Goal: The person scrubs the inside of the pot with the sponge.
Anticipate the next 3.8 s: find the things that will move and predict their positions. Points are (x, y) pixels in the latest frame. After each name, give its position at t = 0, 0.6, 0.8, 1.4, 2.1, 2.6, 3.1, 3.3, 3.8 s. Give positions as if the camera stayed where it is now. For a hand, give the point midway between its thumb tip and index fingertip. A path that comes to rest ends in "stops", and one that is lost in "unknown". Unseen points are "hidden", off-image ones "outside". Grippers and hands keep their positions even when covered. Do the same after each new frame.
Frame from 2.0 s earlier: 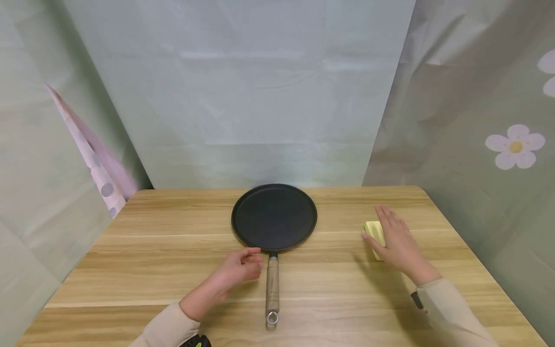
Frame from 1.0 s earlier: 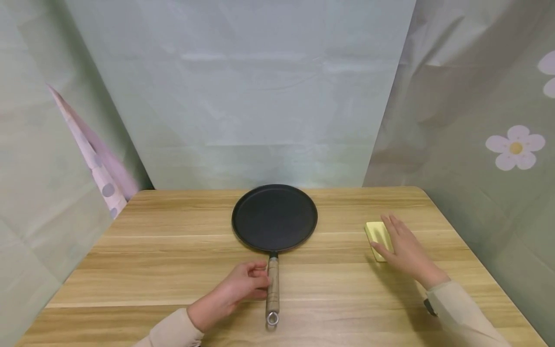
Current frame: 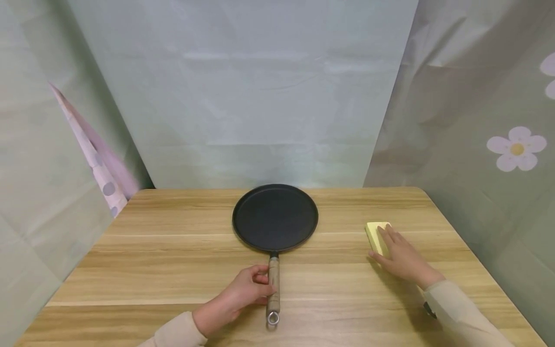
yellow sponge: (380, 239) (380, 239) (381, 239) (373, 230) (348, 214) (331, 208) (313, 210) (306, 211) (294, 213)
right hand: (366, 241) (366, 242) (367, 242) (362, 233) (338, 218) (321, 212) (304, 214) (297, 215) (285, 217)

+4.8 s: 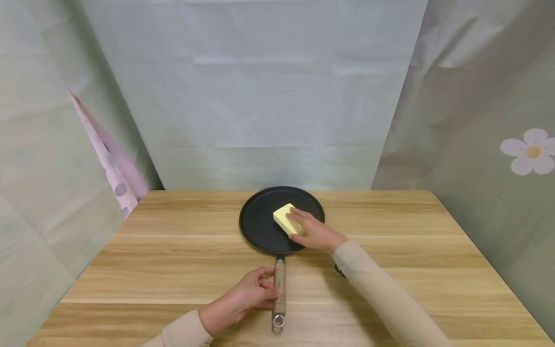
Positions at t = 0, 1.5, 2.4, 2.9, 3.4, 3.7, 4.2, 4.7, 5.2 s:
yellow sponge: (289, 221) (287, 227) (281, 230) (274, 231) (267, 231) (263, 230) (259, 228) (257, 224) (256, 221)
right hand: (279, 226) (277, 234) (271, 237) unknown

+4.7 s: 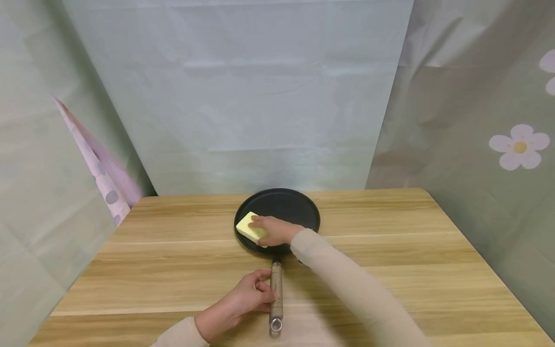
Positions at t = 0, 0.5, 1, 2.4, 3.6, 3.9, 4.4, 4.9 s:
yellow sponge: (252, 227) (252, 224) (251, 219) (263, 205) (278, 202) (281, 202) (285, 203) (289, 203)
right hand: (242, 234) (241, 230) (241, 225) (250, 209) (265, 205) (268, 205) (273, 206) (277, 207)

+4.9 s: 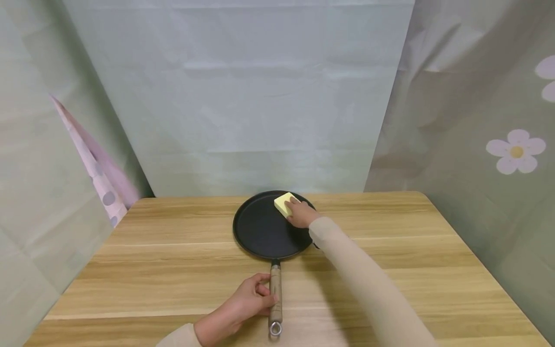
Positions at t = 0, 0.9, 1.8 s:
right hand: (277, 209) (283, 212) (285, 218)

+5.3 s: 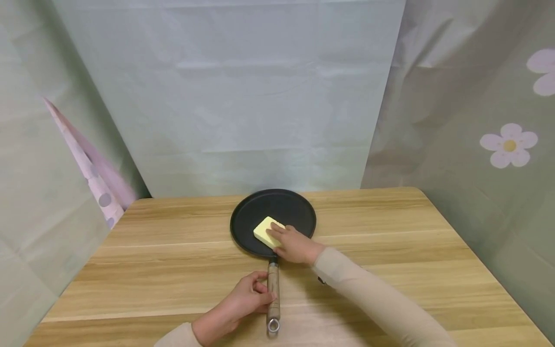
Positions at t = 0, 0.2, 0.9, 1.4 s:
yellow sponge: (271, 232) (270, 231) (273, 221) (281, 216)
right hand: (260, 241) (260, 239) (262, 227) (269, 222)

